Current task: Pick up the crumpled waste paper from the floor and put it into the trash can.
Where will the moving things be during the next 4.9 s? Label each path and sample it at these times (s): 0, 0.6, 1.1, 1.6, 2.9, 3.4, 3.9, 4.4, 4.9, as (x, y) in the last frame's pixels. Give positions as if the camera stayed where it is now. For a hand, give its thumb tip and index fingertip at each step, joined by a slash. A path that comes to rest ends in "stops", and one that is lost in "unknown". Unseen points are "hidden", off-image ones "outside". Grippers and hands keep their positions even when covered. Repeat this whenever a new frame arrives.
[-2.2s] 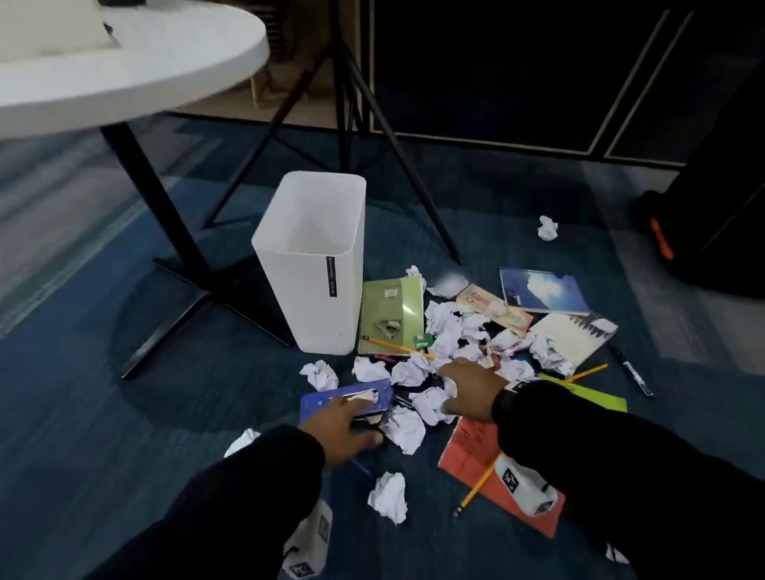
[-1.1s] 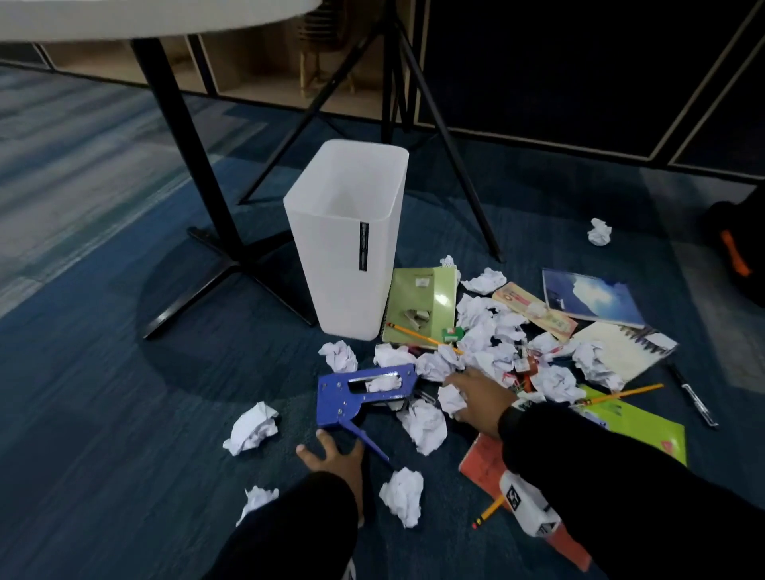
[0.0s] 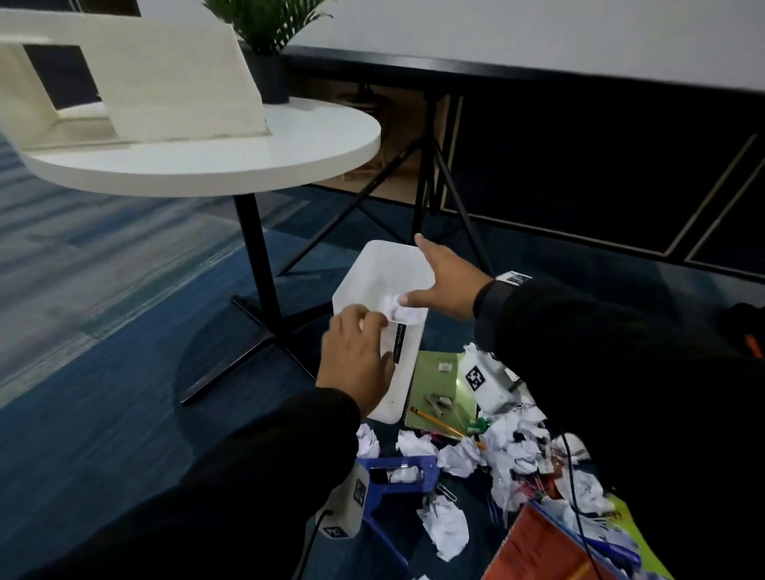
white plastic trash can: (382, 313) (379, 336) (366, 339) (376, 338) (383, 337) (374, 345) (374, 350) (370, 348) (408, 339)
yellow pencil: (445, 427) (445, 427) (445, 427) (438, 414) (409, 453) stops
bunch of crumpled white paper: (502, 460) (502, 460) (506, 439) (480, 365) hidden hidden hidden hidden hidden
crumpled white paper ball: (445, 526) (445, 526) (445, 526) (445, 526) (445, 526) (441, 525) (466, 465) (410, 305) hidden
left hand: (391, 358)/(385, 323) (385, 340)/(356, 358) (383, 400)/(338, 383) (393, 381)/(349, 370) (403, 372)/(360, 364) (396, 380)/(347, 368) (394, 393)/(344, 380) (395, 391)/(348, 382) (458, 381)/(410, 381)
right hand: (402, 301)/(420, 237) (510, 495)/(509, 469) (502, 484)/(478, 450) (492, 387)/(480, 372) (426, 285)/(433, 270) (455, 528)/(442, 502) (467, 472)/(462, 451) (403, 312)/(403, 290) (503, 397)/(503, 375)

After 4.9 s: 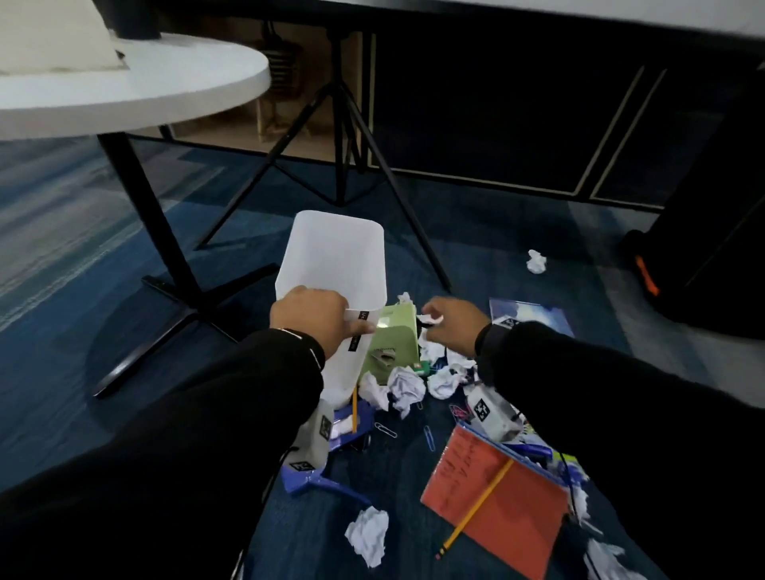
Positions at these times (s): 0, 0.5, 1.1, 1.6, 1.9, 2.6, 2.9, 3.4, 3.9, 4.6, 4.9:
white plastic trash can: (332, 293) (319, 295) (307, 272) (305, 269) (322, 269) (356, 280) (379, 278) (364, 275) (371, 280) stops
crumpled white paper ball: (443, 383) (436, 382) (424, 321) (301, 234) hidden hidden hidden hidden hidden hidden hidden
crumpled white paper ball: (505, 405) (505, 405) (505, 405) (505, 405) (505, 405) (498, 404) (495, 404) (478, 337) (380, 244) hidden hidden
crumpled white paper ball: (406, 389) (406, 389) (406, 389) (406, 389) (406, 389) (406, 389) (406, 389) (406, 389) (406, 389) (427, 345) (436, 324)
left hand: (375, 321)/(329, 329) (348, 317)/(296, 315) (346, 326)/(329, 323) (286, 278)/(269, 241) (283, 286)/(262, 227) (302, 288)/(313, 226) (329, 284)/(339, 221) (313, 285)/(323, 221) (316, 291)/(328, 224) (320, 294)/(334, 225) (313, 292)/(329, 224)
right hand: (425, 333)/(425, 313) (436, 388)/(435, 366) (421, 337)/(421, 317) (306, 241)/(320, 211) (415, 300)/(412, 283) (477, 376)/(480, 363) (489, 403)/(494, 375) (465, 335)/(474, 317) (399, 189)/(405, 185) (423, 399)/(416, 381) (428, 392)/(428, 374)

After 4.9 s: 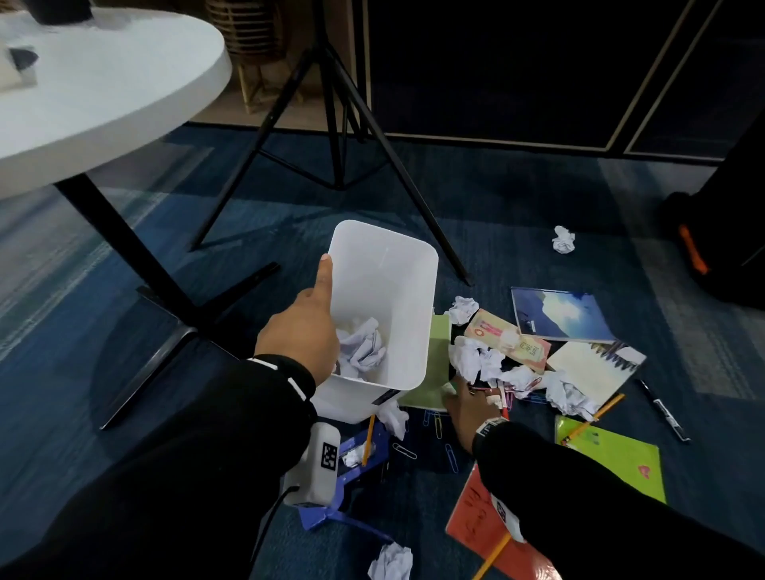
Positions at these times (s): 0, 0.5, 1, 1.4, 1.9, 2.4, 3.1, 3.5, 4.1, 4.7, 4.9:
white plastic trash can: (377, 318) (382, 318) (371, 319) (302, 327) (314, 325) (321, 325) (329, 327) (326, 324) (334, 321) (348, 324) (340, 324)
crumpled white paper ball: (461, 355) (475, 309) (369, 351) hidden hidden hidden hidden hidden hidden hidden hidden
crumpled white paper ball: (392, 419) (392, 419) (392, 419) (392, 419) (387, 421) (428, 338) hidden hidden hidden hidden hidden
large crumpled white paper wad: (476, 360) (476, 360) (476, 360) (476, 360) (476, 360) (476, 360) (476, 360) (476, 360) (465, 362) (432, 276) (385, 262)
left hand: (311, 335)/(323, 253) (323, 334)/(329, 255) (309, 333)/(317, 252) (228, 331)/(242, 257) (245, 328)/(258, 252) (253, 327)/(266, 250) (300, 330)/(283, 258) (298, 321)/(283, 258) (295, 320)/(289, 258) (306, 326)/(305, 261) (290, 329)/(299, 260)
right hand: (448, 409)/(448, 386) (465, 322)/(471, 298) (405, 253)/(414, 231) (422, 376)/(416, 367) (383, 419)/(380, 407) (423, 357)/(421, 325) (429, 331)/(428, 300) (447, 416)/(443, 385) (461, 387)/(451, 352) (433, 292)/(443, 267) (393, 284)/(397, 254)

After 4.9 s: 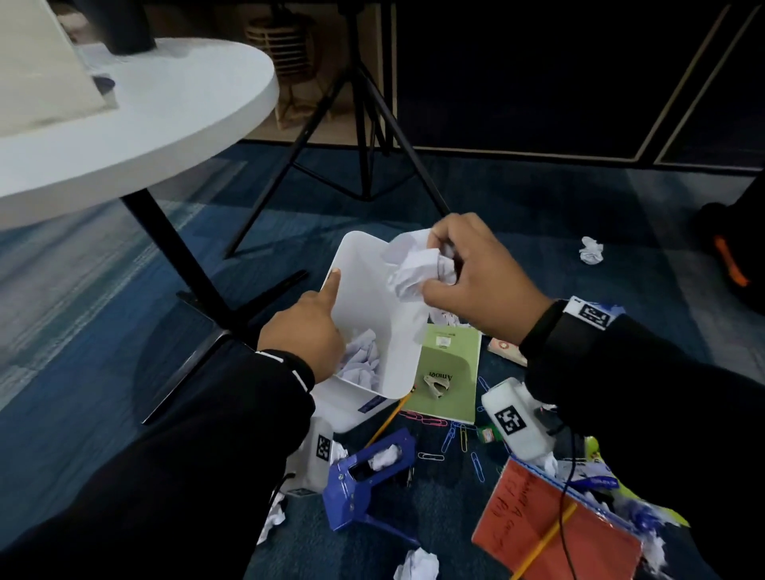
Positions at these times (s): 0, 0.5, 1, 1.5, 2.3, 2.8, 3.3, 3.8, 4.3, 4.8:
white plastic trash can: (373, 328) (369, 329) (361, 326) (358, 322) (373, 323) (375, 318) (399, 304) (398, 285) (405, 280) (402, 280)
large crumpled white paper wad: (418, 268) (363, 337) (363, 337) (363, 337) (363, 337) hidden hidden hidden hidden hidden
crumpled white paper ball: (593, 400) (593, 400) (593, 400) (550, 390) (468, 300) (409, 316) (409, 316) (409, 316) (409, 316) hidden
crumpled white paper ball: (448, 316) (448, 316) (448, 316) (448, 316) (448, 316) (448, 316) (448, 316) (456, 311) (475, 202) (413, 290)
left hand: (326, 331)/(335, 266) (321, 334)/(332, 268) (311, 325)/(323, 261) (306, 325)/(319, 259) (327, 330)/(337, 262) (328, 324)/(338, 259) (343, 316)/(355, 248) (349, 292)/(361, 229) stops
right hand: (428, 288)/(433, 260) (442, 304)/(442, 295) (515, 398)/(523, 374) (559, 397)/(560, 375) (476, 281)/(473, 274) (476, 274)/(472, 280) (460, 323)/(442, 299) (467, 312)/(460, 311) (502, 212)/(496, 209) (422, 299)/(414, 283)

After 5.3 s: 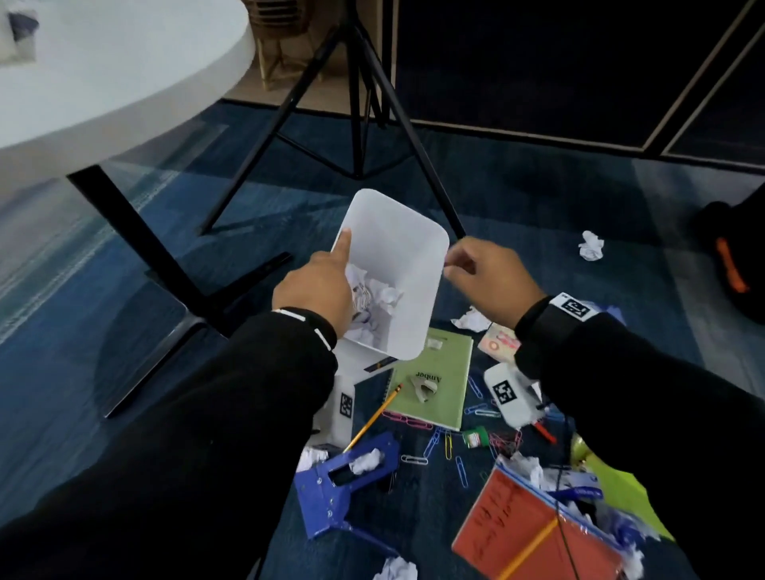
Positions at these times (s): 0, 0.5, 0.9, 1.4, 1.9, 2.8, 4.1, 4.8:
white plastic trash can: (386, 281) (321, 306) (341, 319) (322, 312) (335, 311) (174, 411) (72, 467) (81, 465)
crumpled white paper ball: (312, 458) (312, 458) (297, 460) (300, 440) (430, 288) (227, 427) hidden hidden
crumpled white paper ball: (237, 522) (237, 522) (237, 522) (237, 522) (237, 522) (237, 522) (231, 451) (74, 486)
left hand: (328, 293)/(345, 225) (244, 322)/(277, 246) (260, 334)/(293, 257) (237, 339)/(271, 255) (264, 319)/(294, 245) (49, 447)/(89, 342) outside outside
right hand: (446, 270)/(445, 265) (392, 436)/(382, 427) (308, 451)/(298, 433) (306, 445)/(313, 435) (426, 289)/(430, 270) (318, 429)/(312, 420) (232, 472)/(233, 440) (194, 383)/(197, 387)

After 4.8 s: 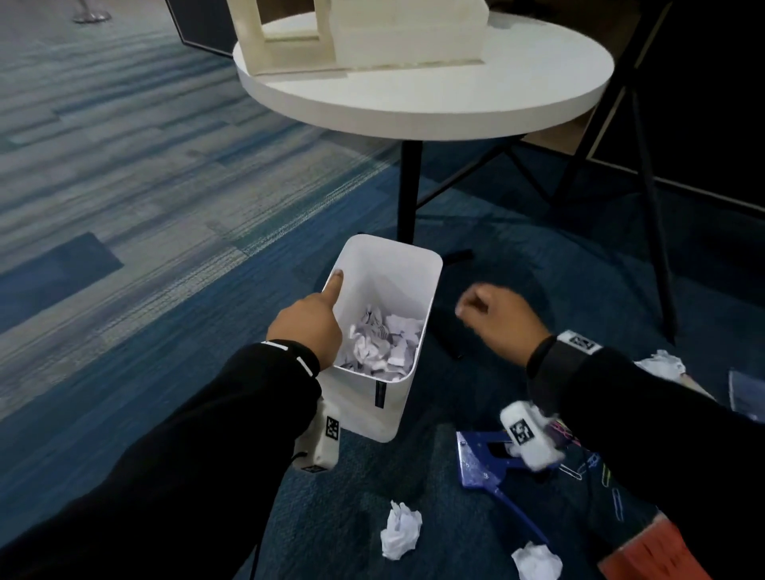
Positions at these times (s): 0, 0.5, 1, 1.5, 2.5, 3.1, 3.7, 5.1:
white plastic trash can: (379, 335) (388, 333) (387, 333) (388, 333) (465, 336) (473, 339) (464, 337) (485, 338)
blue staple gun: (490, 458) (490, 458) (490, 458) (490, 458) (490, 458) (501, 457) (535, 448) (571, 378)
crumpled white paper ball: (400, 530) (400, 530) (387, 540) (382, 512) (459, 390) stops
small crumpled white paper ball: (529, 447) (529, 447) (529, 447) (529, 447) (529, 447) (529, 447) (529, 447) (560, 450)
left hand: (316, 326)/(342, 265) (319, 327)/(353, 265) (319, 323)/(354, 262) (320, 322)/(355, 261) (395, 313)/(436, 264) (406, 316)/(448, 268) (398, 313)/(438, 267) (419, 317)/(459, 272)
right hand: (458, 310)/(460, 314) (411, 482)/(396, 461) (403, 512)/(396, 524) (402, 522)/(376, 510) (572, 290)/(569, 290) (528, 465)/(519, 437) (567, 467)/(554, 427) (540, 439)/(533, 412)

